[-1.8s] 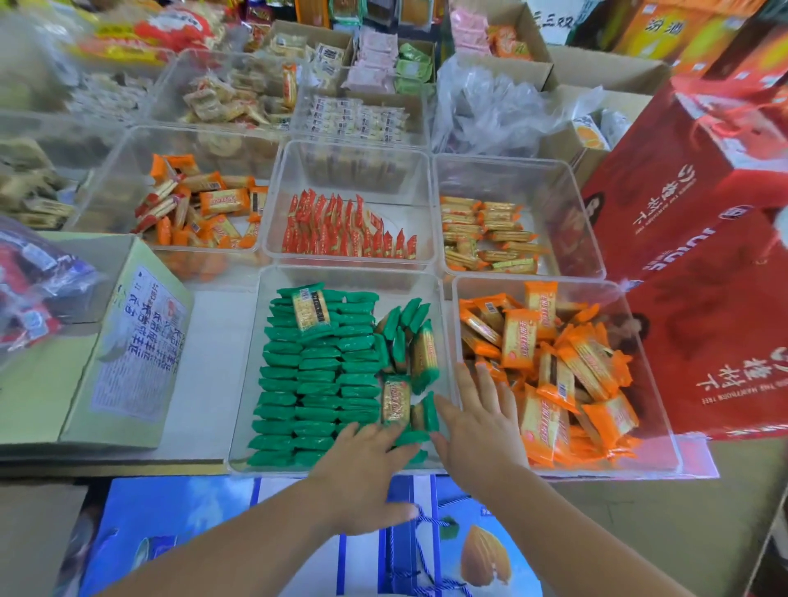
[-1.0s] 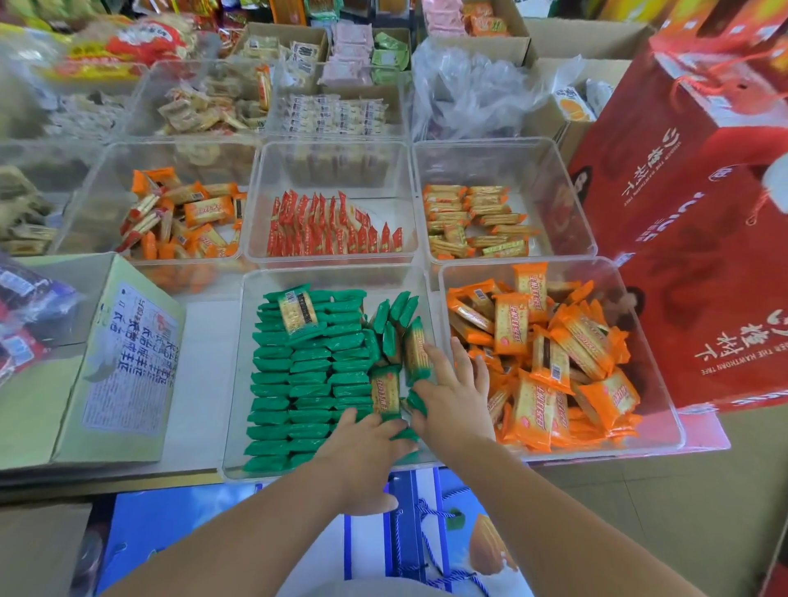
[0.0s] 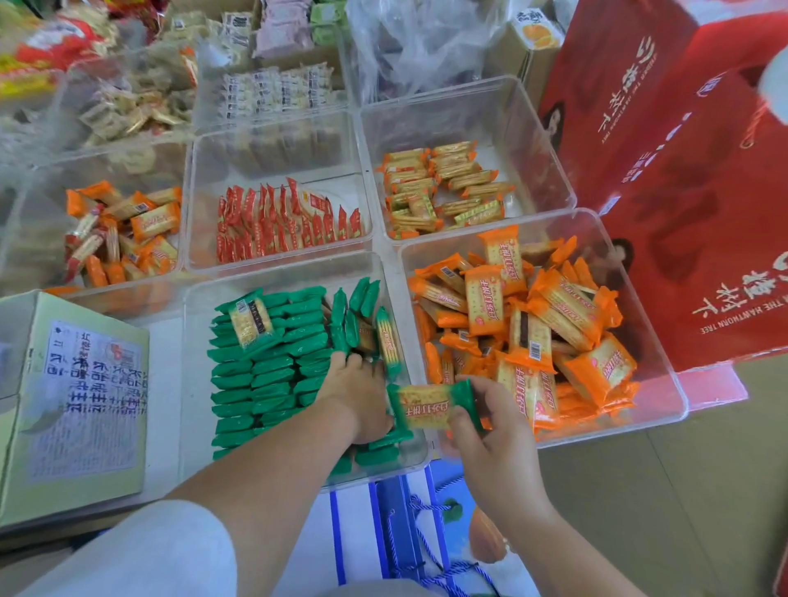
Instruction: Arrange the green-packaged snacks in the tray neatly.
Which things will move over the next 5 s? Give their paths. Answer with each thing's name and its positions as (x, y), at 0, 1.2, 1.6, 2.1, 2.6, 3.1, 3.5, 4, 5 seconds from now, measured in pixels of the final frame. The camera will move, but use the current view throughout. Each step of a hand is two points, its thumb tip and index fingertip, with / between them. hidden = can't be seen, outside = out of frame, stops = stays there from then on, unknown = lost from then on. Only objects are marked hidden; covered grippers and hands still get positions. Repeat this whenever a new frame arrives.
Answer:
green snack packet: (433, 406) (358, 416) hidden hidden hidden hidden hidden hidden hidden
green snack packet: (388, 342) (388, 342) (378, 355) (388, 367) (363, 390) hidden hidden hidden hidden
left hand: (391, 405)/(379, 366) (363, 492)/(350, 449) (365, 485)/(353, 400) (365, 482)/(354, 401) (360, 479)/(349, 400) (362, 481)/(351, 396) (364, 480)/(353, 394) (362, 476)/(353, 398) (359, 478)/(359, 403)
right hand: (456, 406)/(454, 384) (366, 423)/(362, 411) (367, 349)/(366, 343) (371, 346)/(365, 332) (354, 398)/(338, 386) (368, 349)/(357, 346) (375, 362)/(362, 340) (398, 398)/(379, 379) (358, 388)/(365, 382)

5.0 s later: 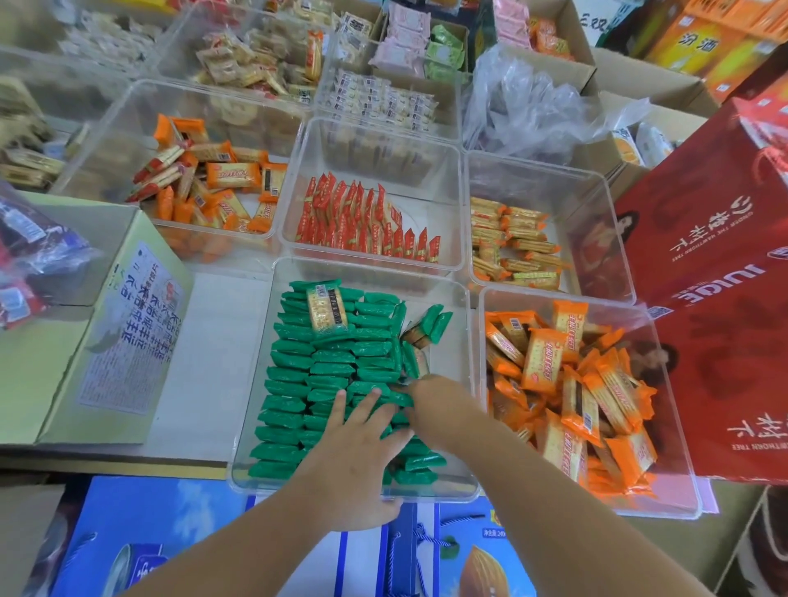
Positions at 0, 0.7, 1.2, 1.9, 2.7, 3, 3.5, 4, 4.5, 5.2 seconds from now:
green snack packet: (326, 309) (326, 309) (326, 309) (326, 309) (326, 309) (326, 309) (326, 309) (326, 309) (326, 301) (420, 302)
bunch of green snack packets: (433, 324) (433, 324) (433, 324) (433, 324) (422, 331) (416, 342) (405, 365) hidden hidden hidden
green snack packet: (398, 319) (398, 319) (398, 319) (398, 319) (398, 319) (398, 319) (398, 319) (403, 334) (406, 337) hidden
left hand: (403, 495)/(413, 420) (407, 498)/(409, 411) (406, 497)/(407, 413) (403, 493)/(409, 405) (407, 500)/(406, 417) (405, 497)/(404, 418) (405, 498)/(405, 419) (416, 514)/(409, 417) (354, 348)/(346, 300) (413, 317)/(430, 289)
right hand: (410, 406)/(415, 401) (392, 353)/(395, 346) (413, 382)/(396, 344) (423, 397)/(443, 389) (446, 332)/(420, 307) (434, 337)/(415, 322) (404, 353)/(407, 342) (409, 339)/(406, 319) (394, 353)/(407, 327) (397, 353)/(404, 327)

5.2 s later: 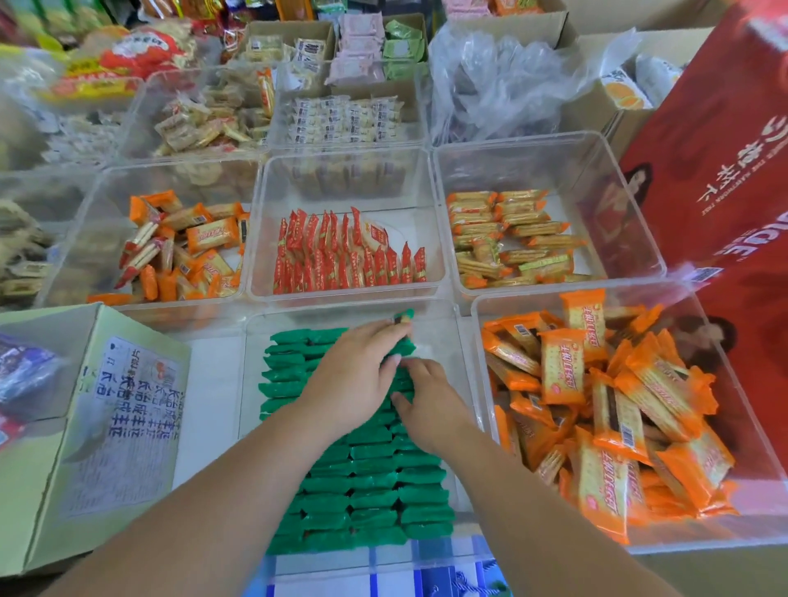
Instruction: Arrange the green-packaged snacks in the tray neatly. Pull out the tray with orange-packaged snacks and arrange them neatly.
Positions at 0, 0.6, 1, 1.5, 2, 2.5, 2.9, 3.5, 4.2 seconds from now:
green snack packet: (401, 332) (405, 352) stops
bunch of orange snack packets: hidden hidden (598, 486) (598, 486) (598, 486) (598, 486) (595, 471) (569, 461) (553, 452)
left hand: (394, 353)/(408, 317) (396, 356)/(403, 342) (349, 456)/(340, 424) (343, 542)/(327, 488) (593, 587)/(551, 517) (615, 575)/(565, 527) (632, 504)/(584, 462) (646, 507)/(570, 433) (618, 496)/(575, 465)
right hand: (394, 389)/(399, 357) (401, 401)/(432, 369) (406, 423)/(427, 388) (452, 507)/(454, 476) (710, 514)/(695, 468) (688, 521)/(683, 421) (678, 503)/(669, 422) (671, 521)/(644, 416) (656, 480)/(634, 389)

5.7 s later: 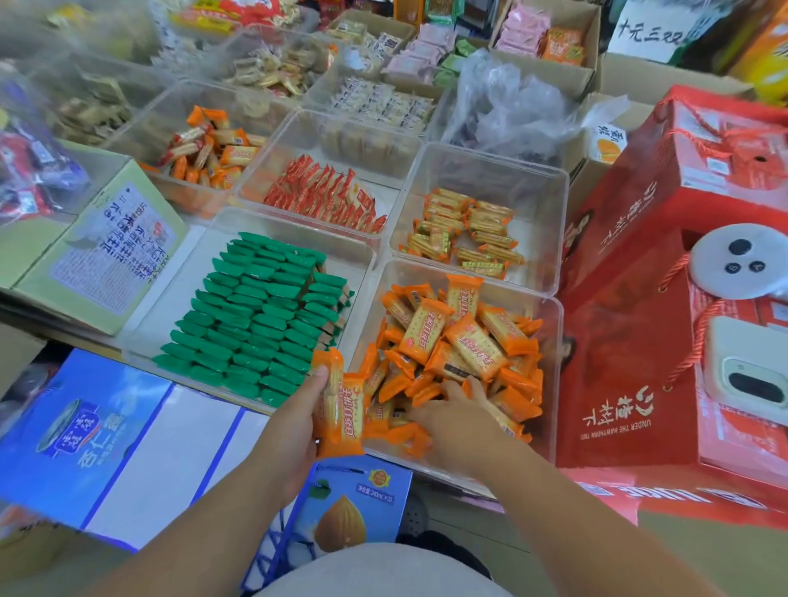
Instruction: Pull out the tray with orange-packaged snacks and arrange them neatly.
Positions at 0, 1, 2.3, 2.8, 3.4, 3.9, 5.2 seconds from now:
bunch of orange snack packets: (339, 406) (303, 402) (337, 387) (380, 426) (376, 431) hidden hidden
left hand: (327, 369)/(348, 379) (301, 389)/(311, 378) (341, 392)/(342, 361) (374, 427)/(404, 411) (370, 416)/(375, 417) (389, 454)/(383, 437) (386, 441)/(378, 400)
right hand: (424, 446)/(406, 418) (392, 399)/(391, 396) (423, 434)/(385, 395) (430, 427)/(402, 382) (418, 408)/(402, 379) (386, 419)/(390, 381) (387, 409)/(393, 388)

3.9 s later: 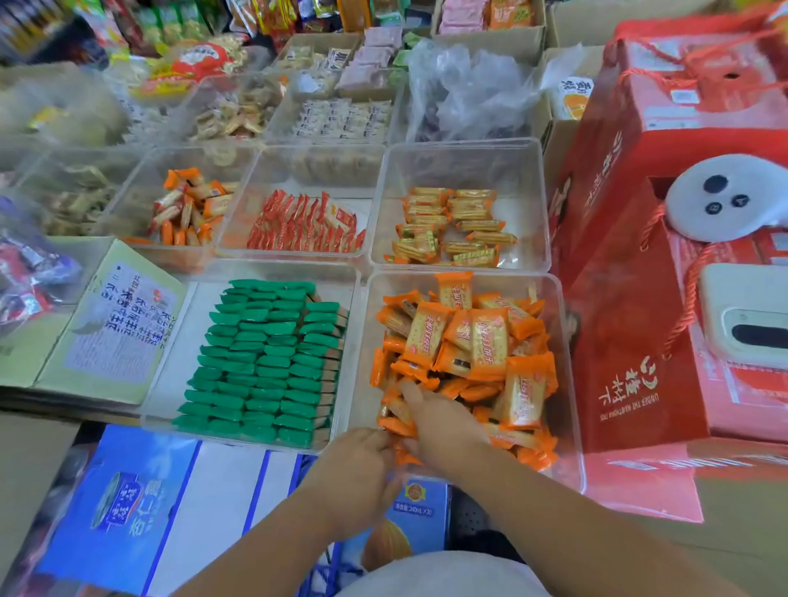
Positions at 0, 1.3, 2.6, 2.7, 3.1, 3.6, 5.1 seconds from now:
orange snack packet: hidden hidden hidden hidden (389, 370) (392, 414) (379, 409)
left hand: (407, 473)/(402, 455) (402, 460)/(391, 417) (401, 457)/(384, 423) (401, 458)/(384, 425) (401, 457)/(385, 422) (404, 461)/(378, 405) (401, 457)/(377, 416)
right hand: (402, 435)/(398, 396) (400, 424)/(406, 401) (405, 396)/(390, 383) (409, 399)/(394, 382) (387, 383)/(390, 367) (388, 413)/(395, 412) (405, 372)/(401, 367)

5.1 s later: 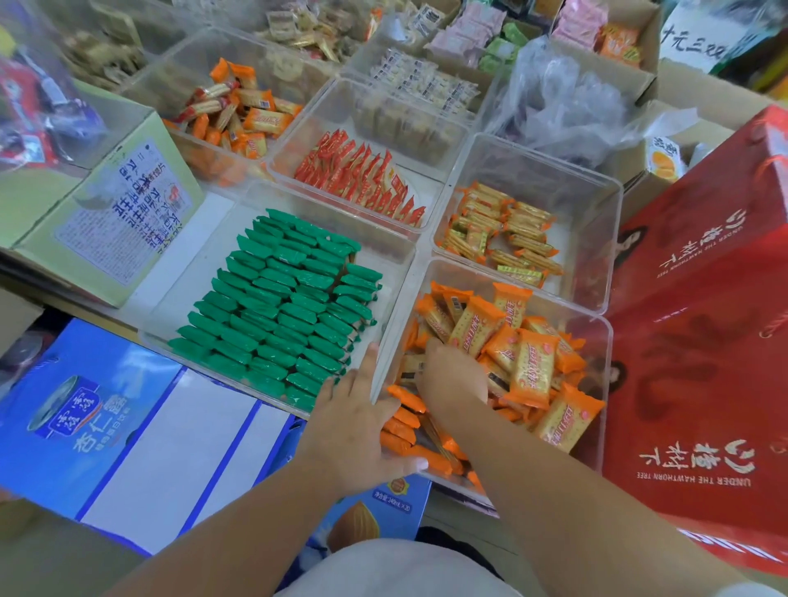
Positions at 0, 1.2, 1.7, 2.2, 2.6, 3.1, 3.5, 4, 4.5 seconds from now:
orange snack packet: hidden hidden (443, 425) (444, 423) (452, 370) (421, 367) stops
left hand: (427, 456)/(396, 404) (443, 472)/(421, 371) (440, 471)/(416, 386) (441, 472)/(419, 382) (441, 471)/(415, 391) (440, 472)/(420, 398) (441, 470)/(420, 376) (442, 467)/(418, 370) (443, 470)/(420, 369)
right hand: (435, 367)/(433, 361) (447, 450)/(446, 412) (447, 446)/(456, 429) (441, 430)/(448, 412) (454, 380)/(452, 354) (427, 389)/(432, 368) (447, 413)/(445, 382) (455, 397)/(453, 377) (449, 382)/(457, 364)

